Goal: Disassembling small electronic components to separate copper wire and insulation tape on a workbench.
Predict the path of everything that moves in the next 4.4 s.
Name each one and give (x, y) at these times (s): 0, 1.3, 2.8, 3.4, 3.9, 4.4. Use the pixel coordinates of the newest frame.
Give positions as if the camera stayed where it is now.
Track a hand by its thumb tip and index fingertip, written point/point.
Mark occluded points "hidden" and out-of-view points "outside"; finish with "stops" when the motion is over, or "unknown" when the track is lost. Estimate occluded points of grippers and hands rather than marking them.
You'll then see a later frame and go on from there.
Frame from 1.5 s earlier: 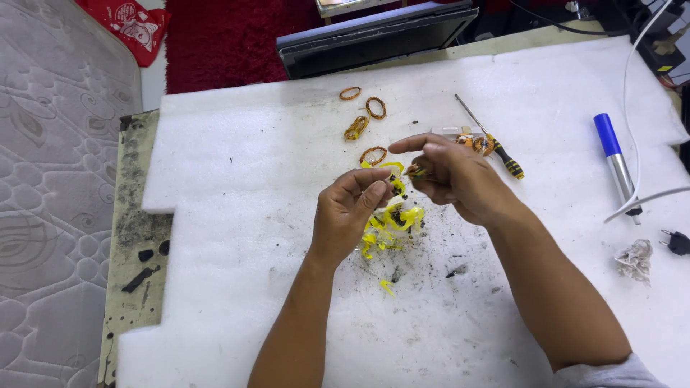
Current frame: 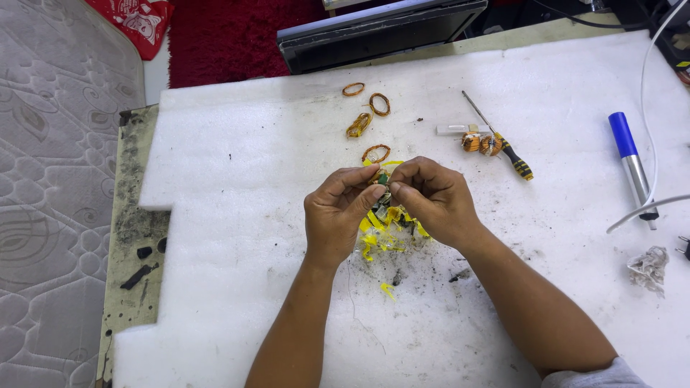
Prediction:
small green toroid coil with copper winding: (383, 179) (366, 171) (428, 250) (418, 221) (401, 206) (383, 191)
long thin copper wire strand: hidden hidden (440, 151) (451, 133) (414, 221) (511, 227)
left hand: (381, 188)/(376, 168) (368, 184)/(364, 165) (443, 260)/(429, 247) (446, 232)/(424, 205) (409, 197)/(419, 204) (374, 179)/(389, 188)
right hand: (393, 187)/(389, 183) (391, 187)/(381, 184) (552, 159)/(516, 118) (603, 134)/(539, 58) (468, 306)/(440, 259) (504, 354)/(489, 308)

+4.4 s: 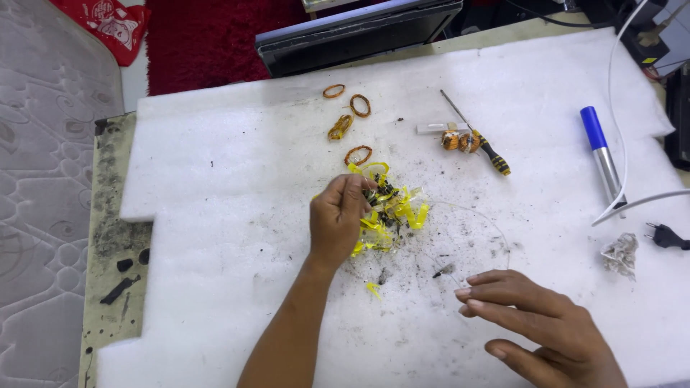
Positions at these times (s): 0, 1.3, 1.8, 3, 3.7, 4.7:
small green toroid coil with copper winding: (367, 192) (277, 176) hidden (361, 188) (356, 184) (310, 172)
long thin copper wire strand: (491, 223) (232, 146) (312, 170) hidden (279, 123) (284, 115)
left hand: (357, 181)/(373, 189) (260, 161)/(277, 155) (352, 176)/(369, 194) (354, 191)/(364, 177) (349, 188)/(353, 173) (300, 179)/(302, 163)
right hand: (488, 348)/(471, 304) (513, 31)/outside (351, 179)/(341, 163) (368, 165)/(363, 156) (367, 166)/(365, 158) (431, 128)/(439, 109)

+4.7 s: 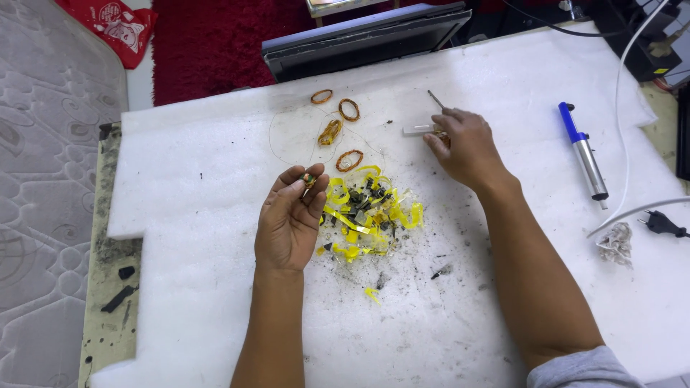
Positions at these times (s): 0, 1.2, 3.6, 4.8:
small green toroid coil with copper winding: (308, 180) (257, 171) (357, 179) hidden
long thin copper wire strand: (282, 124) (280, 127) (282, 152) (265, 154)
left hand: (298, 187)/(300, 171) (247, 167)/(251, 161) (364, 186)/(365, 167) (332, 162)/(336, 151)
right hand: (428, 136)/(435, 117) (352, 187)/(349, 159) (613, 331)/(587, 313) unknown

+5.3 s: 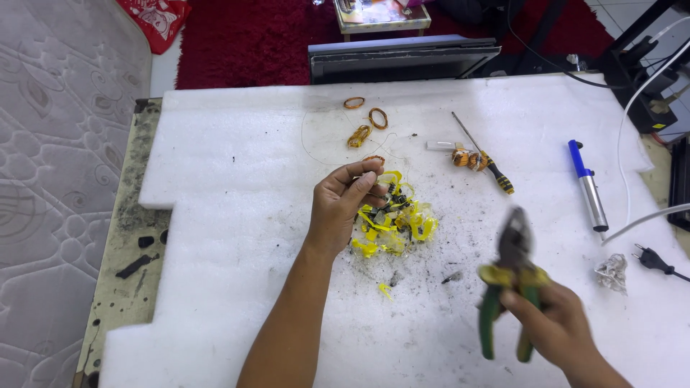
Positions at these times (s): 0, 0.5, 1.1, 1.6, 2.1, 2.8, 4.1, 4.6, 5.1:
small green toroid coil with copper winding: hidden hidden hidden (383, 199) (381, 203) (389, 205) hidden hidden (375, 179)
green and yellow handled pliers: (513, 276) (433, 171) (409, 209) (409, 211) (408, 211) (413, 212) (431, 206) (472, 168) (465, 177)
long thin copper wire strand: (308, 151) (317, 148) (315, 151) (318, 156) (318, 158) (311, 157) (328, 155) (416, 136) (416, 136)
left hand: (373, 178)/(380, 166) (371, 174)/(378, 163) (360, 178)/(372, 167) (375, 188)/(386, 180) (375, 190)/(384, 184) (383, 195)/(393, 187) (444, 239)/(446, 230) (335, 167)/(340, 160) (373, 189)/(377, 167)
right hand: (508, 297)/(499, 296) (428, 191)/(426, 193) (408, 226)/(405, 231) (407, 228)/(406, 235) (406, 224)/(403, 230) (399, 247)/(405, 214) (411, 243)/(410, 224) (465, 174)/(460, 169) (464, 178)/(476, 166)

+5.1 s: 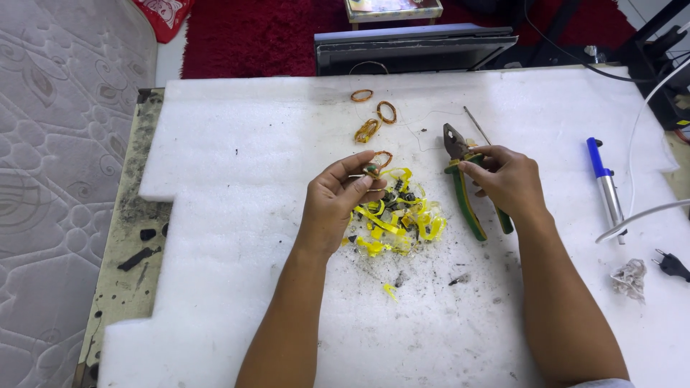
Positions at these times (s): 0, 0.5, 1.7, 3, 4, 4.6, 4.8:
small green toroid coil with copper winding: (371, 169) (410, 195) (417, 196) (420, 199) hidden (418, 197) (417, 195)
left hand: (369, 180)/(373, 157) (409, 208)/(412, 186) (413, 205)/(419, 181) (417, 208)/(420, 184) (417, 206)/(430, 187) (414, 206)/(423, 181) (420, 207)/(420, 181)
right hand: (463, 165)/(476, 153) (424, 197)/(419, 188) (425, 204)/(423, 204) (428, 204)/(427, 199) (425, 200)/(429, 197) (424, 200)/(428, 200) (435, 207)/(434, 208)

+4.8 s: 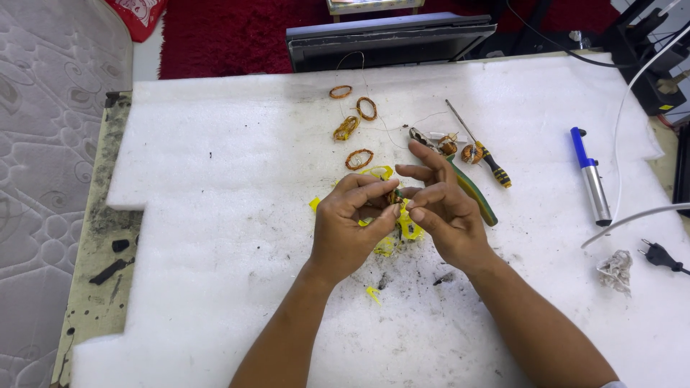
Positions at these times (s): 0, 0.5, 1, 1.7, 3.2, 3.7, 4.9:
left hand: (397, 208)/(395, 181) (391, 203)/(390, 179) (381, 196)/(384, 185) (379, 195)/(390, 183) (394, 211)/(396, 185) (396, 213)/(398, 188) (386, 200)/(394, 183)
right hand: (411, 208)/(409, 210) (401, 209)/(412, 212) (397, 210)/(409, 216) (408, 200)/(415, 208) (411, 202)/(412, 200) (412, 199)/(414, 199) (417, 204)/(413, 197)

